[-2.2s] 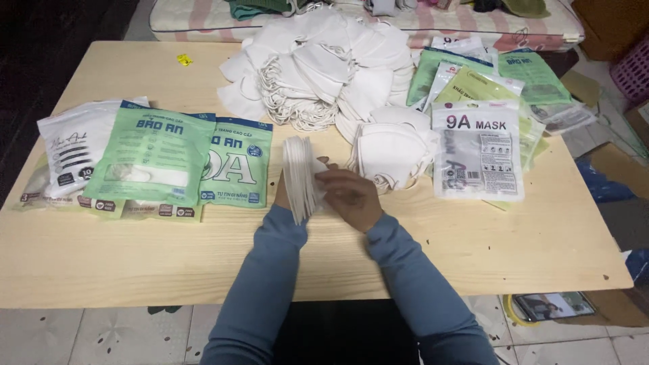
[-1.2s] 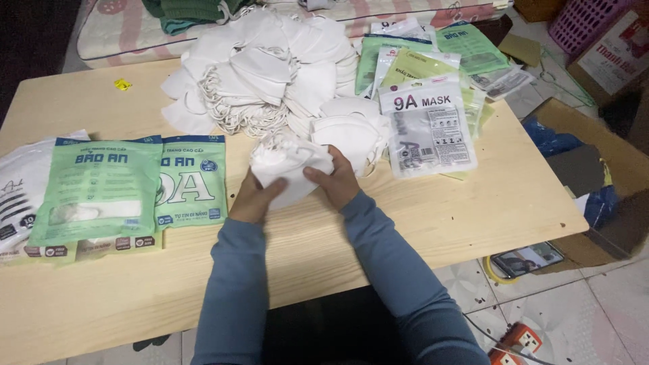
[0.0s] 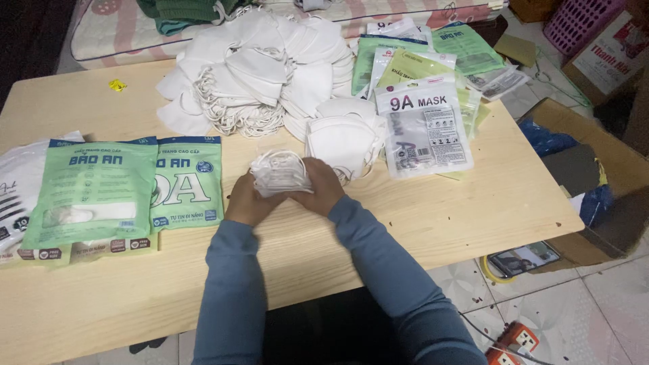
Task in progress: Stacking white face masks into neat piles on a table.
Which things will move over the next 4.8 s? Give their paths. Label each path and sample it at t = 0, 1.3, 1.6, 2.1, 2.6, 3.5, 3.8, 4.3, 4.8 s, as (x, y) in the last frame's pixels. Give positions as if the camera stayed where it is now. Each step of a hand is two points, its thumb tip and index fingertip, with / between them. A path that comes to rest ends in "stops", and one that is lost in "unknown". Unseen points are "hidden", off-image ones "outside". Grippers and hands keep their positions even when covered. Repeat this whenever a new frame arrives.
stack of white face masks: (281, 174) (473, 139) (422, 217) (349, 293) (376, 248) (311, 254) (295, 257) (302, 276) (296, 289)
white 9A MASK bag: (424, 128) (429, 124) (396, 174) (342, 224) (258, 271) (246, 264) (233, 265) (228, 277) (226, 286)
left hand: (289, 192)/(270, 164) (309, 204)/(310, 202) (347, 241)/(354, 238) (308, 240)/(315, 230) (218, 255)/(197, 245) (308, 261)/(274, 226) (268, 267)/(251, 239) (277, 274)/(270, 243) (287, 298)/(278, 258)
right hand: (282, 193)/(293, 164) (455, 154)/(479, 147) (389, 197)/(421, 204) (348, 311)/(356, 280) (379, 260)/(388, 235) (315, 265)/(311, 240) (310, 265)/(304, 237) (300, 281)/(297, 274) (291, 299)/(290, 291)

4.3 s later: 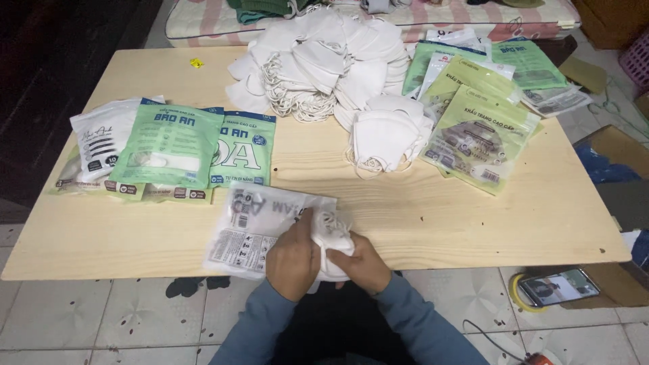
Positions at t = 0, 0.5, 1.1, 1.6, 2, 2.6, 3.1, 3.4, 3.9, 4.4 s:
white 9A MASK bag: (268, 233) (264, 242) (312, 263) (248, 226) (130, 135) (142, 142) stops
stack of white face masks: hidden hidden hidden hidden hidden (379, 138) (347, 168) (345, 169) (336, 169) (337, 171)
left hand: (310, 238)/(310, 209) (316, 260)/(314, 223) (315, 265)/(327, 261) (217, 246)/(212, 238) (120, 182)/(123, 161) (339, 154)/(340, 149) (334, 149)/(337, 144) (327, 152)/(332, 148) (317, 149)/(327, 145) (314, 146)/(326, 143)
right hand: (329, 252)/(326, 246) (319, 265)/(318, 259) (313, 256)/(301, 253) (319, 223)/(314, 204) (377, 176)/(376, 168) (381, 148)/(395, 125) (356, 160)/(363, 151) (384, 142)/(398, 116) (400, 126)/(404, 123) (361, 151)/(363, 147)

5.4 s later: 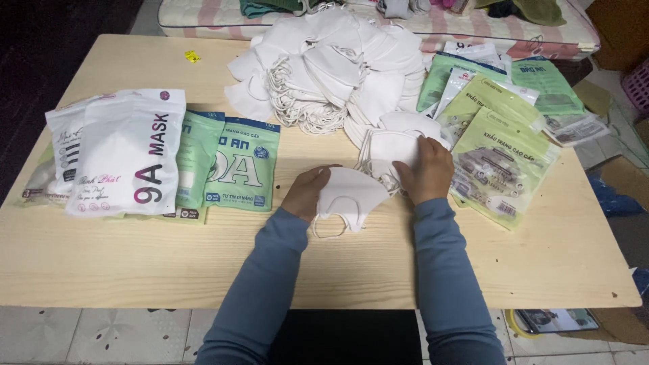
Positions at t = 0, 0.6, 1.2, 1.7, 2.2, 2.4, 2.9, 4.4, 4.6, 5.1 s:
left hand: (329, 169)/(336, 165) (322, 167)/(331, 164) (327, 169)/(333, 164) (328, 170)/(333, 167) (328, 169)/(333, 166) (327, 168)/(332, 167) (327, 169)/(332, 167) (329, 171)/(333, 164) (328, 172)/(332, 164) (321, 171)/(313, 151)
right hand: (398, 164)/(421, 138) (370, 175)/(380, 166) (393, 155)/(399, 153) (399, 162)/(420, 136) (404, 159)/(415, 147) (409, 156)/(418, 142) (411, 155)/(418, 143) (405, 155)/(423, 143) (402, 162)/(429, 136) (419, 149)/(424, 148)

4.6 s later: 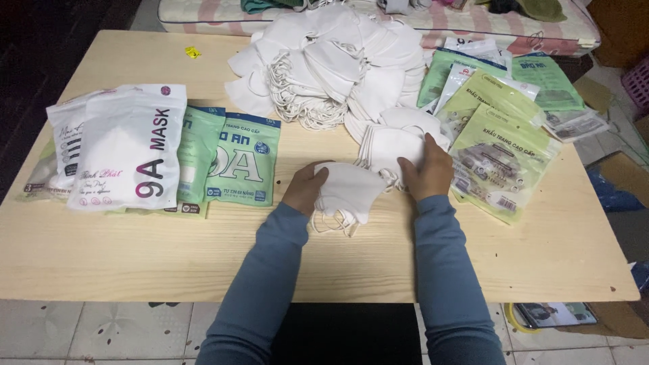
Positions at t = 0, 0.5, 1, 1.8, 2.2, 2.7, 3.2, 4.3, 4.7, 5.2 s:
left hand: (327, 169)/(331, 160) (320, 168)/(312, 148) (316, 163)/(309, 148) (325, 171)/(313, 151) (326, 172)/(316, 153) (331, 172)/(332, 163) (321, 172)/(324, 152) (330, 169)/(333, 167) (329, 169)/(331, 168) (324, 167)/(326, 168)
right hand: (401, 158)/(428, 132) (418, 145)/(424, 145) (374, 171)/(376, 164) unknown

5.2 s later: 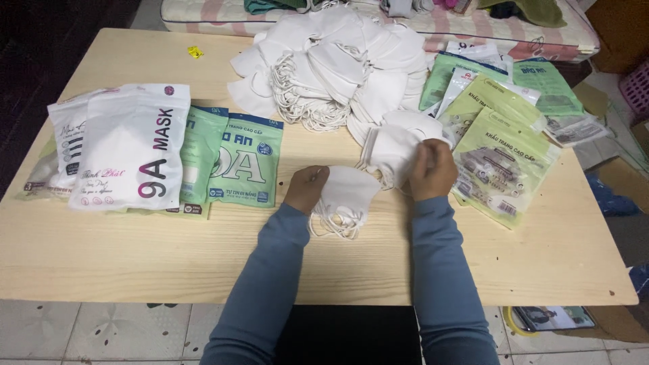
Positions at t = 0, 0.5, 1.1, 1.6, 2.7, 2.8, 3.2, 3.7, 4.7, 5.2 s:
left hand: (326, 168)/(328, 169) (320, 165)/(327, 171) (331, 166)/(330, 166) (334, 178)/(333, 161) (335, 171)/(334, 169) (334, 171)/(333, 168) (332, 171)/(331, 167) (317, 160)/(322, 151) (326, 165)/(329, 161) (331, 166)/(335, 164)
right hand: (423, 145)/(425, 143) (379, 170)/(379, 164) (400, 155)/(406, 146) (400, 162)/(414, 146) (401, 158)/(417, 141) (398, 164)/(422, 137) (412, 149)/(419, 151) (424, 154)/(419, 150) (398, 157)/(413, 140) (411, 148)/(409, 145)

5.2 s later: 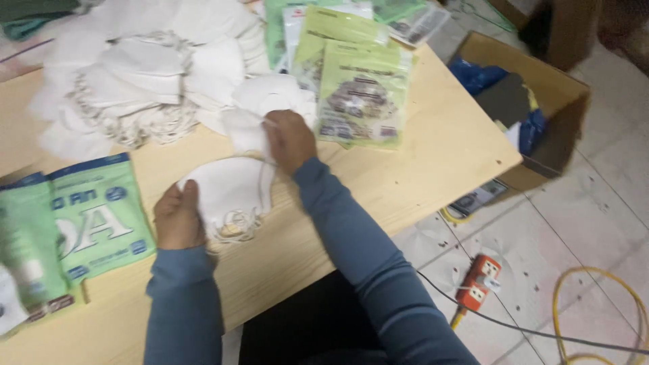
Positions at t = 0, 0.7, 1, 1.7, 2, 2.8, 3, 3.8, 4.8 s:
small bunch of white face masks: (274, 96) (274, 96) (271, 100) (273, 90) (260, 99) (203, 135) (127, 166) stops
white face mask: hidden hidden hidden hidden hidden (260, 121) (263, 90) (214, 172) (229, 197)
white face mask: hidden hidden hidden hidden hidden hidden hidden (260, 105) (219, 148)
left hand: (192, 182)/(197, 177) (178, 180)/(198, 175) (198, 182)/(206, 175) (199, 181)/(206, 176) (202, 180)/(208, 175) (201, 180)/(208, 173) (199, 179)/(206, 173) (180, 176)/(187, 166) (189, 174)/(200, 166)
right hand: (266, 122)/(265, 119) (234, 165)/(235, 159) (253, 135)/(257, 116) (292, 105)/(294, 95) (298, 100)/(304, 93) (277, 116)/(279, 112) (283, 103)/(290, 102) (254, 137)/(259, 136) (242, 147)/(253, 146)

